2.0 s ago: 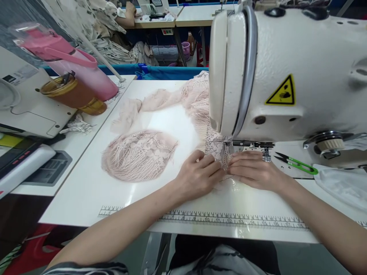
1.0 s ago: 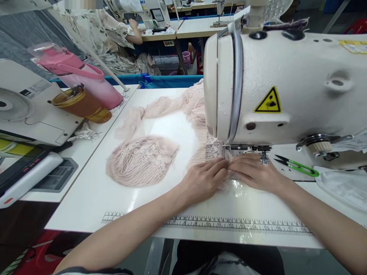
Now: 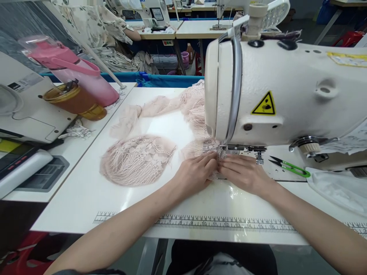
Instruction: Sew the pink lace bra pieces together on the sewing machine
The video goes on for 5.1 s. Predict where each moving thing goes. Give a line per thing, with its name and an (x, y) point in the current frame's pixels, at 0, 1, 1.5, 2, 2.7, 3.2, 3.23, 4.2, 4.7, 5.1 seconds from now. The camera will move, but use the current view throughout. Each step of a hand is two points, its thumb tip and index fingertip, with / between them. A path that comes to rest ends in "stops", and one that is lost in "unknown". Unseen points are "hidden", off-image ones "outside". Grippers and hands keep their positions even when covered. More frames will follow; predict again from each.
pink lace bra cup piece: (206, 154) (207, 154) (208, 153) (206, 150) (205, 147) (203, 148) (203, 148) (206, 147) (205, 146) (204, 144)
left hand: (207, 170)/(216, 167) (219, 171)/(223, 156) (221, 170)/(225, 156) (214, 170)/(221, 160) (214, 166)/(221, 161) (213, 166)/(222, 156) (213, 166)/(222, 156) (218, 167)/(226, 156) (217, 165)/(221, 162) (213, 162)/(218, 159)
right hand: (226, 170)/(219, 173) (236, 160)/(227, 162) unknown

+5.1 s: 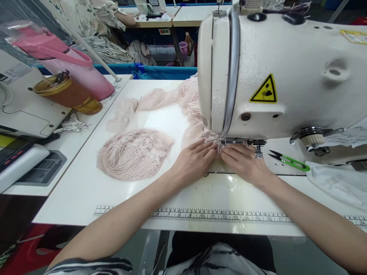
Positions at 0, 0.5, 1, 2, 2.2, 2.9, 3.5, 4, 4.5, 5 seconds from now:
left hand: (211, 157)/(216, 153) (210, 158)/(217, 152) (210, 159)/(221, 151) (214, 161)/(221, 150) (215, 161)/(222, 150) (216, 160)/(223, 149) (211, 160)/(219, 152) (210, 159)/(218, 150) stops
right hand: (232, 153)/(221, 157) (225, 158)/(219, 160) (224, 161)/(219, 164) (233, 155)/(228, 160) (236, 152)/(230, 158) (234, 151)/(227, 154) (222, 162)/(222, 156) (222, 159)/(224, 153) (224, 157)/(225, 155) (224, 155)/(224, 150)

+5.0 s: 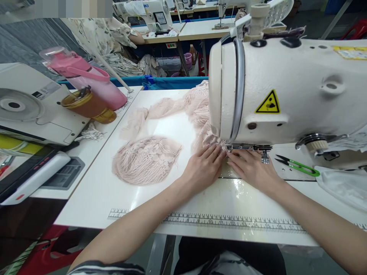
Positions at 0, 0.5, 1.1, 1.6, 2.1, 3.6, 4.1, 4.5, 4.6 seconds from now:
pink lace bra cup piece: (210, 140) (209, 137) (208, 143) (203, 136) stops
pink lace bra cup piece: (147, 160) (147, 160) (147, 160) (149, 160) (153, 165) (215, 167) stops
left hand: (222, 163)/(225, 153) (221, 158)/(224, 148) (216, 158)/(220, 149) (161, 163)/(162, 165) (146, 156)/(173, 155) (225, 165)/(230, 153) stops
right hand: (231, 160)/(231, 154) (236, 155)/(235, 154) (238, 157)/(239, 156) (238, 158)/(241, 157) unknown

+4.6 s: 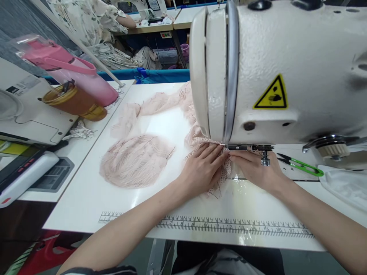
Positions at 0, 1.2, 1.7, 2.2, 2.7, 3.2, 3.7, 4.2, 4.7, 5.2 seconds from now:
pink lace bra cup piece: (209, 167) (212, 164) (214, 161) (212, 160) (211, 158) (210, 157) (210, 155) (209, 154) (207, 153) (206, 152)
left hand: (222, 166)/(228, 153) (208, 205)/(213, 195) (218, 174)/(218, 166) (219, 165)/(221, 168) (217, 166)/(228, 157) (216, 165)/(226, 156) (212, 163)/(226, 154) (210, 164)/(224, 152) (207, 166)/(223, 152) (212, 167)/(222, 153)
right hand: (239, 158)/(230, 158) (243, 161)/(232, 163) (235, 165)/(232, 168) (238, 163)/(232, 169) (237, 163)/(228, 169) (228, 168)/(224, 172) (228, 168)/(222, 170) (229, 165)/(221, 168) (232, 162)/(225, 166) (238, 158)/(230, 159)

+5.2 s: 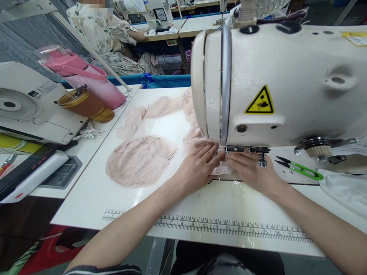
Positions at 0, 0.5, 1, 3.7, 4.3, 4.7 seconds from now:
left hand: (212, 169)/(222, 155) (216, 167)/(224, 154) (214, 169)/(225, 161) (216, 164)/(216, 165) (212, 165)/(218, 155) (217, 172)/(212, 175)

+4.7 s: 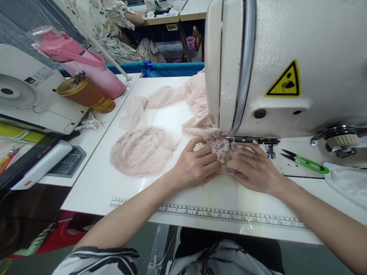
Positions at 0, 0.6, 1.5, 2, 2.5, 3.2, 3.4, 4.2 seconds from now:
pink lace bra cup piece: (210, 142) (209, 142) (210, 145) (210, 144) (209, 143) (207, 140) (207, 139) (206, 136)
left hand: (222, 164)/(217, 167) (225, 170)/(227, 163) (217, 166)/(230, 152) (218, 166)/(230, 151) (222, 166)/(231, 150) (225, 163)/(233, 148) (223, 162)/(232, 150) (216, 154)/(225, 148)
right hand: (235, 167)/(230, 169) (234, 172)/(231, 176) (228, 171)/(225, 175) (230, 169)/(227, 173) (236, 164)/(230, 168) (242, 155)/(236, 160) (242, 155)/(235, 159) (232, 160)/(225, 160)

